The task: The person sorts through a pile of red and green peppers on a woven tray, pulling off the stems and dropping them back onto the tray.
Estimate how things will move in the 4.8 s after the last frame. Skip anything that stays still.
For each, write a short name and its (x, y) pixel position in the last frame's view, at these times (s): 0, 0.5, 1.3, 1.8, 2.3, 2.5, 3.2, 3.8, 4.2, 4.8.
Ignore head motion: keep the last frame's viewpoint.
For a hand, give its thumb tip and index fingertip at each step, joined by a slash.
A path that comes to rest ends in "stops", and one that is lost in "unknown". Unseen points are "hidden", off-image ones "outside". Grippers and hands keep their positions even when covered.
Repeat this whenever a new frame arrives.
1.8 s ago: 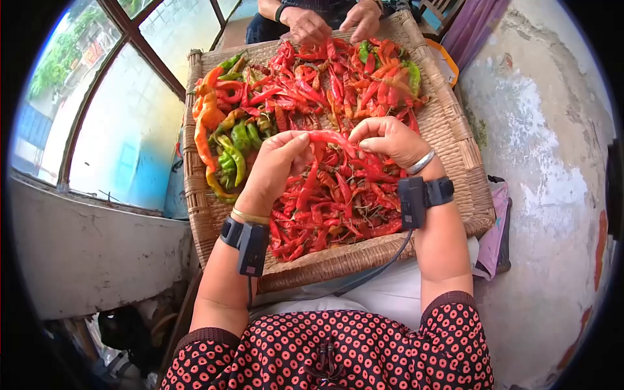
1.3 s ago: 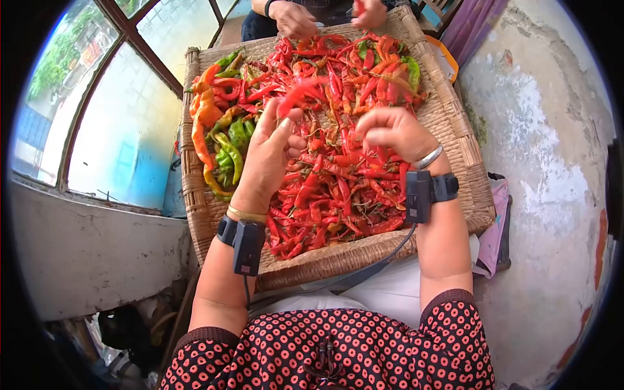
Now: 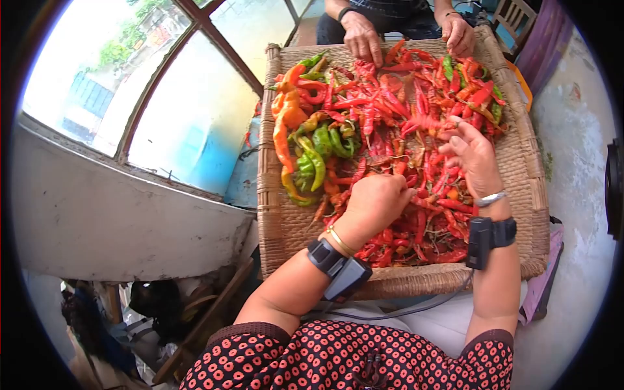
orange-red pepper: hidden hidden hidden hidden (414, 183) (394, 133) hidden hidden hidden hidden
left hand: (411, 192)/(401, 189) (407, 207)/(402, 198) (421, 193)/(419, 194) (415, 203)/(423, 189) (406, 189)/(407, 188) (393, 155)/(394, 161) (409, 177)/(405, 148) (429, 200)/(429, 194) (428, 201)/(427, 195) (411, 215)/(414, 208)
right hand: (453, 134)/(449, 118) (422, 196)/(422, 191) (421, 187)/(418, 186) (437, 165)/(435, 154) (434, 200)/(436, 197) (438, 198)/(439, 197) (420, 201)/(424, 192) (427, 178)/(427, 178) (439, 169)/(437, 172) (437, 196)/(436, 184)

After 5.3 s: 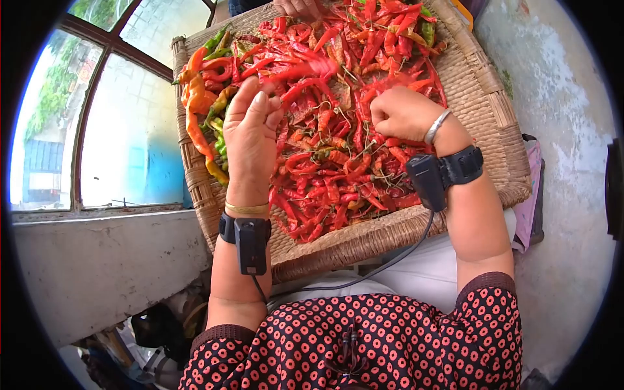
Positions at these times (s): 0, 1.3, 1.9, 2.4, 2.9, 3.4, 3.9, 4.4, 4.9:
bright red pepper: hidden hidden hidden hidden hidden (336, 122) (283, 74) hidden hidden
left hand: (266, 93)/(262, 79) (329, 119)/(334, 108) (358, 142)/(363, 141) (331, 128)/(324, 108) (345, 154)/(342, 150) (324, 121)/(328, 119) (274, 94)/(265, 78) (327, 134)/(324, 118) (309, 120)/(308, 114)
right hand: (382, 126)/(383, 124) (373, 134)/(373, 128) (348, 99)/(346, 106) (360, 115)/(351, 105) (368, 66)/(357, 49) (348, 128)/(333, 123) (351, 155)/(351, 146) (352, 141)/(352, 137) (346, 110)/(350, 110)

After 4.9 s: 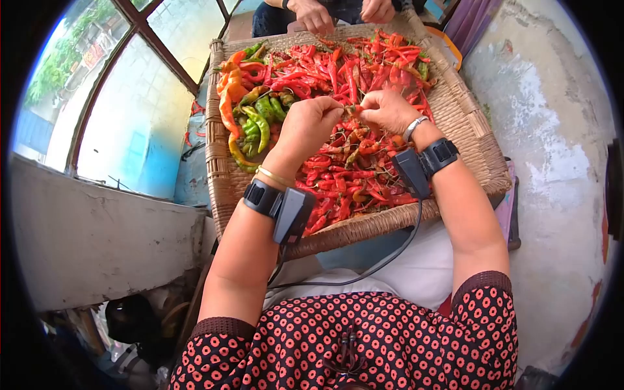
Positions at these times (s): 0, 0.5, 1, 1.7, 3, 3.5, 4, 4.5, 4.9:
orange-red pepper: (359, 112) (379, 85) hidden hidden hidden hidden hidden hidden hidden
left hand: (340, 114)/(337, 111) (330, 133)/(325, 133) (337, 146)/(330, 142) (324, 118)/(327, 120) (321, 119)/(321, 111) (315, 122)/(311, 104) (321, 134)/(320, 127) (319, 121)/(319, 116) (318, 130)/(318, 118)
right hand: (362, 115)/(365, 116) (384, 84)/(384, 89) (353, 104)/(349, 99) (344, 102)/(343, 98) (328, 118)/(318, 108) (365, 94)/(372, 89) (342, 111)/(341, 104) (351, 95)/(342, 81) (352, 83)/(360, 82)

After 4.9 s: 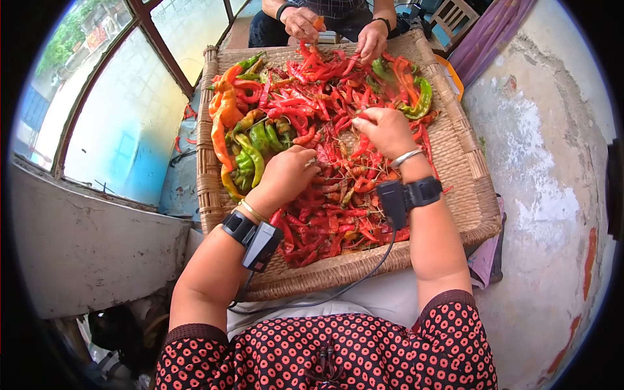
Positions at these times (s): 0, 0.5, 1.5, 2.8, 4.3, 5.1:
glossy red pepper: hidden (323, 158) (354, 138) hidden hidden hidden
left hand: (314, 167)/(315, 154) (315, 176)/(315, 166) (311, 146)/(309, 141) (321, 177)/(317, 167) (327, 167)/(329, 160) (303, 149)/(306, 137)
right hand: (355, 122)/(363, 120) (328, 156)/(329, 152) (354, 132)/(349, 127) (340, 160)/(349, 156) (331, 144)/(327, 143) (344, 138)/(344, 134)

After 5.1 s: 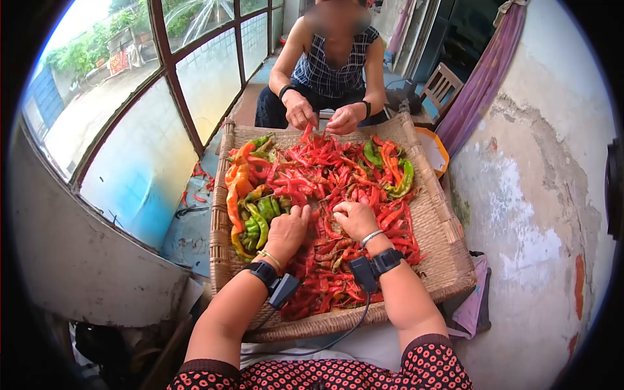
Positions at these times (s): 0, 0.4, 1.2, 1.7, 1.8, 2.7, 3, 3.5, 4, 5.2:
left hand: (302, 221)/(305, 212) (304, 220)/(303, 217) (323, 246)/(326, 237) (314, 241)/(311, 237) (313, 238)/(311, 233) (318, 223)/(317, 220) (307, 194)/(303, 194) (305, 197)/(307, 190) (330, 247)/(337, 242) (294, 205)/(297, 206)
right hand: (335, 214)/(336, 211) (333, 219)/(333, 216) (328, 223)/(323, 203) (352, 190)/(355, 175) (360, 188)/(363, 175) (329, 222)/(329, 209) (336, 227)/(340, 224) (349, 198)/(350, 195) (328, 216)/(331, 229) (335, 228)/(333, 228)

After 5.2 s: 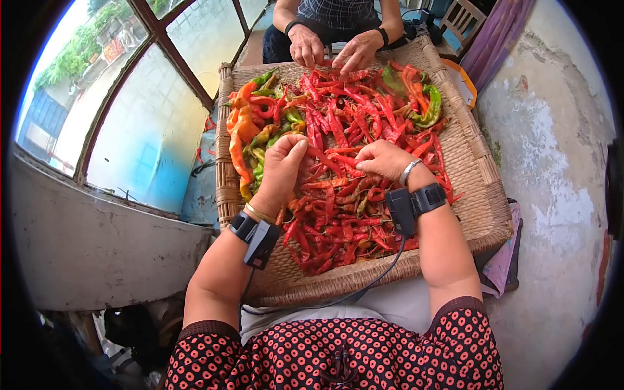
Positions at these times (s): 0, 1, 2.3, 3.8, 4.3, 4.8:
left hand: (304, 141)/(308, 142) (331, 208)/(320, 190) (324, 211)/(328, 194) (335, 201)/(330, 193) (349, 189)/(348, 184) (338, 189)/(339, 176)
right hand: (356, 166)/(353, 166) (352, 181)/(346, 171) (369, 136)/(372, 131) (364, 191)/(365, 184) (354, 163)/(346, 155) (360, 196)/(358, 188)

